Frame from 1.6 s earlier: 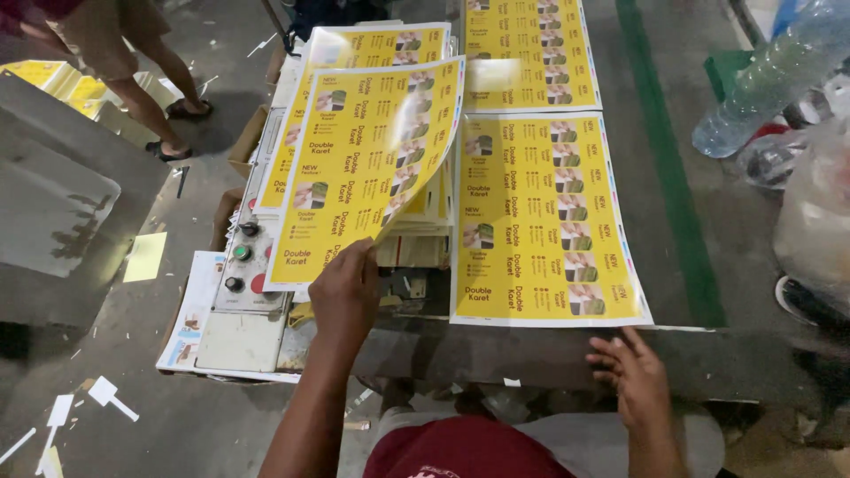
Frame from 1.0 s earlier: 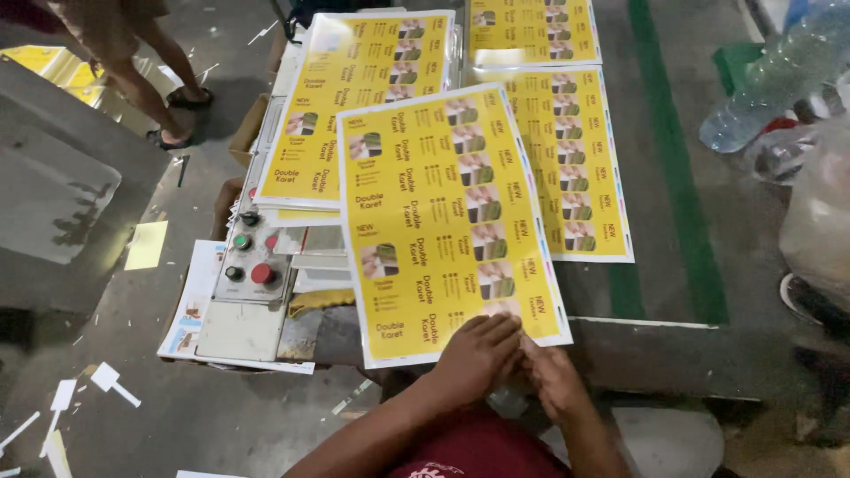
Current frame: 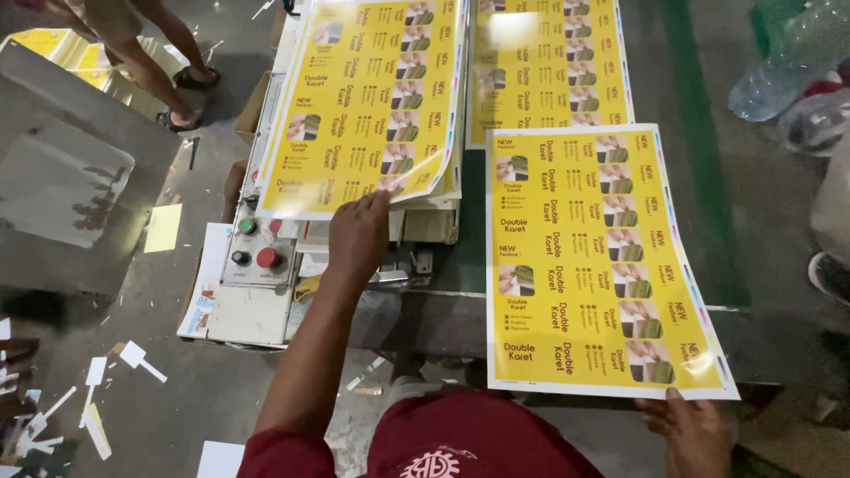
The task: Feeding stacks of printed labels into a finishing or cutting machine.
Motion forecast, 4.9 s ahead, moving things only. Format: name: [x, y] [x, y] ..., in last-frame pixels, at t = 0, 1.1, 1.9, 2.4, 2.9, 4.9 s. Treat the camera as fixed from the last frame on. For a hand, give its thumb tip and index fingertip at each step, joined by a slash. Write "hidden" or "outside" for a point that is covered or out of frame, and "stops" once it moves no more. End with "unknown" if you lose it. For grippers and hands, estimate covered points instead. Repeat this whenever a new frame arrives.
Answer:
yellow printed label sheet: [591, 259] [505, 24] stops
yellow printed label sheet: [365, 106] [367, 151] [492, 245] [561, 223] [577, 221] outside
left hand: [383, 212]/[386, 194] [400, 250]/[400, 233] [451, 274]/[451, 250] [424, 208]/[392, 172] [420, 221]/[393, 176] [395, 221]/[396, 200]
right hand: [676, 396]/[673, 390] [609, 315]/[599, 308] [609, 355]/[602, 348] [686, 355]/[685, 342] [694, 346]/[696, 329] [606, 377]/[605, 379]

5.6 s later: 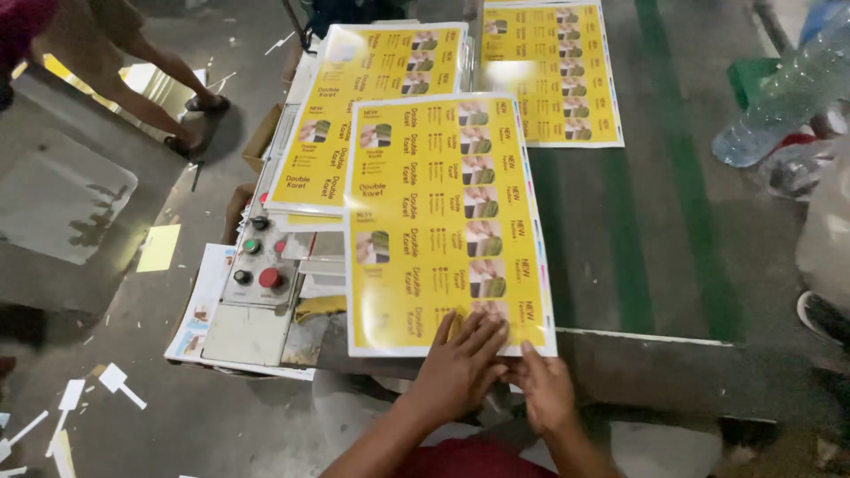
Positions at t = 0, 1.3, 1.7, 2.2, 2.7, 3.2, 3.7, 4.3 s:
yellow printed label sheet: [445, 223] [550, 156] [553, 36] stops
yellow printed label sheet: [365, 90] [358, 125] [368, 167] [504, 245] [566, 253] [548, 197] [550, 34] [550, 34]
yellow printed label sheet: hidden hidden [354, 41] [354, 41] [370, 130] [376, 146] [502, 231] [644, 295]
left hand: [502, 369]/[502, 330] [390, 228]/[396, 214] [420, 271]/[423, 248] [466, 299]/[468, 268] [404, 238]/[398, 219] [397, 253]/[397, 230] [546, 363]/[548, 340] [468, 237]/[464, 221]
right hand: [528, 348]/[514, 342] [631, 236]/[634, 233] [556, 285]/[553, 270] [595, 363]/[594, 351] [648, 373]/[641, 377] [612, 299]/[605, 298] [540, 370]/[528, 358] [626, 406]/[613, 394]

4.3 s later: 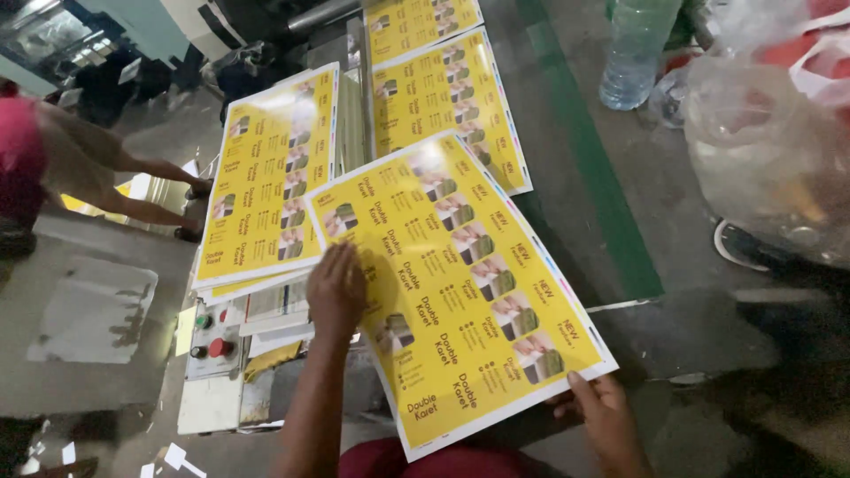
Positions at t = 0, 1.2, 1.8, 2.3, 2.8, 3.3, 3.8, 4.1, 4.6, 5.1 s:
yellow printed label sheet: [452, 285] [380, 243] [220, 166] stops
yellow printed label sheet: [272, 179] [232, 200] [208, 279] [334, 277] [465, 275] [441, 286] [413, 238] [330, 139] stops
yellow printed label sheet: hidden hidden [186, 197] [186, 197] [186, 197] [204, 236] [191, 268] [179, 279] [293, 294] [462, 279]
left hand: [357, 261]/[351, 246] [307, 277]/[305, 272] [364, 357]/[358, 346] [359, 342]/[353, 320] [318, 277]/[301, 252] [277, 289]/[272, 284] [246, 324]/[238, 315] [266, 341]/[257, 332] [417, 405]/[413, 369] [336, 269]/[293, 240]
right hand: [574, 379]/[563, 369] [568, 317]/[571, 309] [476, 371]/[477, 342] [519, 360]/[519, 348] [623, 376]/[621, 370] [616, 388]/[617, 380] [565, 306]/[569, 292] [545, 332]/[557, 304] [495, 357]/[497, 334] [640, 375]/[646, 358]

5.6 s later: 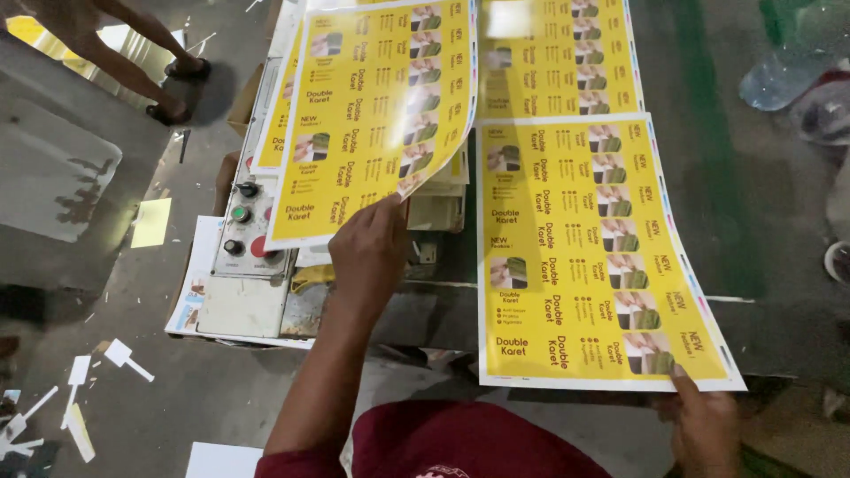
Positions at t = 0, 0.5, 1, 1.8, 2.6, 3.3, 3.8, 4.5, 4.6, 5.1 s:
yellow printed label sheet: [584, 250] [577, 220] outside outside outside outside outside outside outside hidden
yellow printed label sheet: [379, 119] [387, 137] [393, 165] [541, 226] [595, 246] [568, 196] [546, 59] stops
yellow printed label sheet: hidden [371, 6] [371, 6] [371, 6] [375, 112] [374, 137] [428, 185] [560, 233] [581, 237] [594, 238]
left hand: [398, 217]/[396, 199] [401, 245]/[402, 228] [422, 272]/[423, 256] [416, 224]/[415, 199] [377, 213]/[378, 200] [380, 239]/[377, 226] [492, 310]/[495, 286] [421, 226]/[410, 194] [421, 217]/[403, 173] [462, 262]/[443, 235]
right hand: [681, 374]/[678, 367] [647, 332]/[647, 326] [633, 321]/[637, 301] [656, 352]/[650, 343] [690, 384]/[684, 378] [649, 310]/[645, 303] [565, 348]/[563, 323] [681, 375]/[673, 367] [698, 382]/[698, 371] [701, 400]/[698, 387]

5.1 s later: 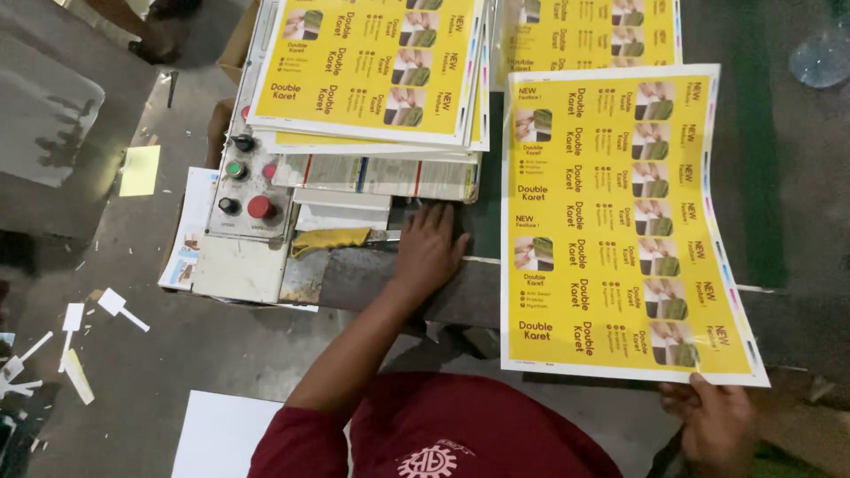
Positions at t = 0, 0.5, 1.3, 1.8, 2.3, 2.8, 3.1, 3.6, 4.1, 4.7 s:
yellow printed label sheet: [618, 223] [623, 203] [597, 107] outside stops
yellow printed label sheet: [372, 53] [372, 53] [372, 53] outside [464, 102] [596, 145] [601, 164] [595, 95] outside outside
yellow printed label sheet: hidden hidden hidden hidden outside outside outside outside outside [509, 38]
left hand: [466, 236]/[447, 205] [459, 221]/[445, 193] [425, 176]/[398, 123] [384, 140]/[381, 132] [521, 280]/[521, 259] [428, 184]/[396, 132] [397, 165]/[397, 146] [392, 162]/[391, 147] [422, 200]/[425, 173] [496, 227]/[495, 194]
right hand: [699, 381]/[697, 369] [693, 363]/[695, 350] [648, 238]/[649, 232] [621, 234]/[620, 218] [549, 266]/[544, 251] [666, 297]/[669, 286] [664, 313]/[664, 304] [637, 265]/[637, 262] [622, 253]/[621, 239] [613, 269]/[610, 259]

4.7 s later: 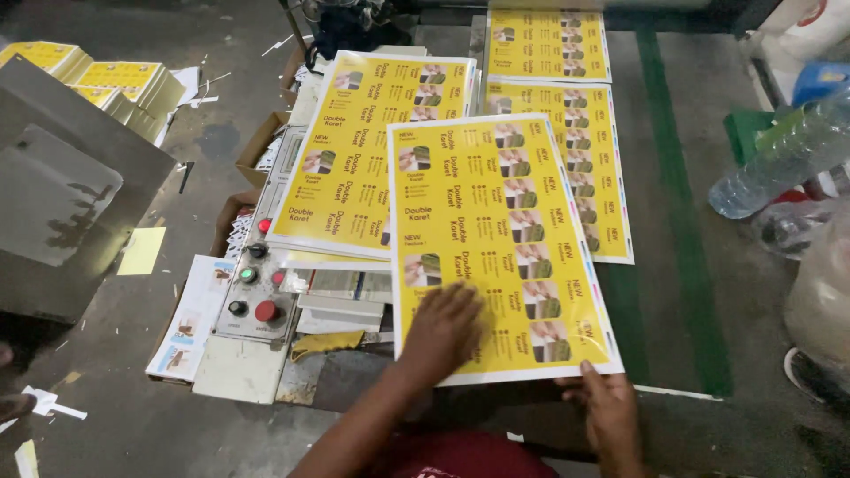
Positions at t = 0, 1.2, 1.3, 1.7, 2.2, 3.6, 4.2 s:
yellow printed label sheet: [494, 246] [559, 261] [562, 249] [558, 200] stops
yellow printed label sheet: [361, 146] [390, 171] [390, 173] [390, 178] [444, 251] [567, 305] [550, 241]
yellow printed label sheet: hidden [408, 64] [408, 64] [408, 64] [408, 64] [392, 154] [394, 146]
left hand: [479, 328]/[478, 298] [398, 263]/[397, 254] [395, 265]/[396, 254] [397, 277]/[399, 260] [519, 383]/[521, 357] [397, 259]/[398, 251] [403, 276]/[403, 249]
right hand: [586, 369]/[583, 357] [631, 404]/[627, 402] [627, 386]/[626, 382] [622, 362]/[628, 349] [534, 366]/[529, 352] [639, 428]/[636, 425] [605, 343]/[605, 341]

